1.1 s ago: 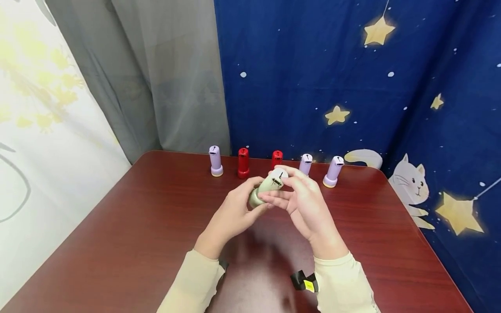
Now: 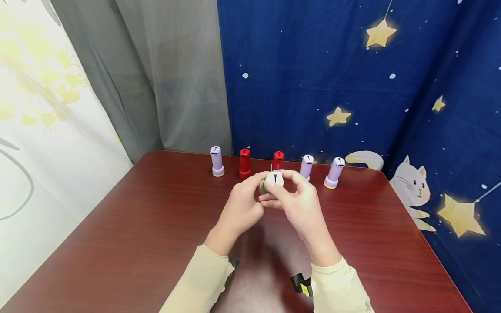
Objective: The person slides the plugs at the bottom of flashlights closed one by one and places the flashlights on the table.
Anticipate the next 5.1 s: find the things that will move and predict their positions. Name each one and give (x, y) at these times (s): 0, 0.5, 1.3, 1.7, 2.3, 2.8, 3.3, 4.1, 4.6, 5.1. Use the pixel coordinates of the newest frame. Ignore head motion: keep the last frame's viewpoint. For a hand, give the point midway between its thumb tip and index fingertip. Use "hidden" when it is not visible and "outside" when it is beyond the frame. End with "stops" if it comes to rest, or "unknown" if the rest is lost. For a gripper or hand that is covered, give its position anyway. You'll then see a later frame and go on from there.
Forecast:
pale green flashlight: (271, 183) (272, 186) (273, 189) (273, 190) (271, 190) (269, 190) (270, 190) (269, 190) (267, 191) (267, 196)
left hand: (262, 186) (264, 189) (266, 191) (265, 191) (263, 191) (261, 191) (261, 192) (267, 193) stops

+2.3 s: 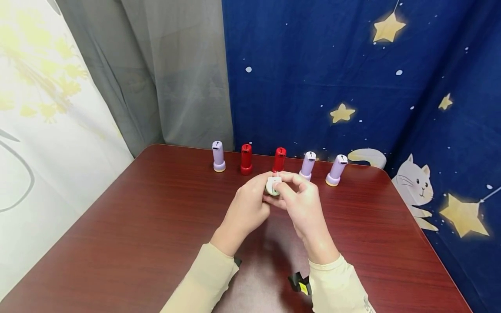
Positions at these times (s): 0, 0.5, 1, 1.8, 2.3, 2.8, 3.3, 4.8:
pale green flashlight: (273, 186) (271, 186) (272, 186) (271, 186) (269, 187) (269, 192) (268, 192) (314, 146)
right hand: (269, 179) (266, 181) (266, 182) (268, 178) (268, 178) (268, 179) (265, 181) (312, 137)

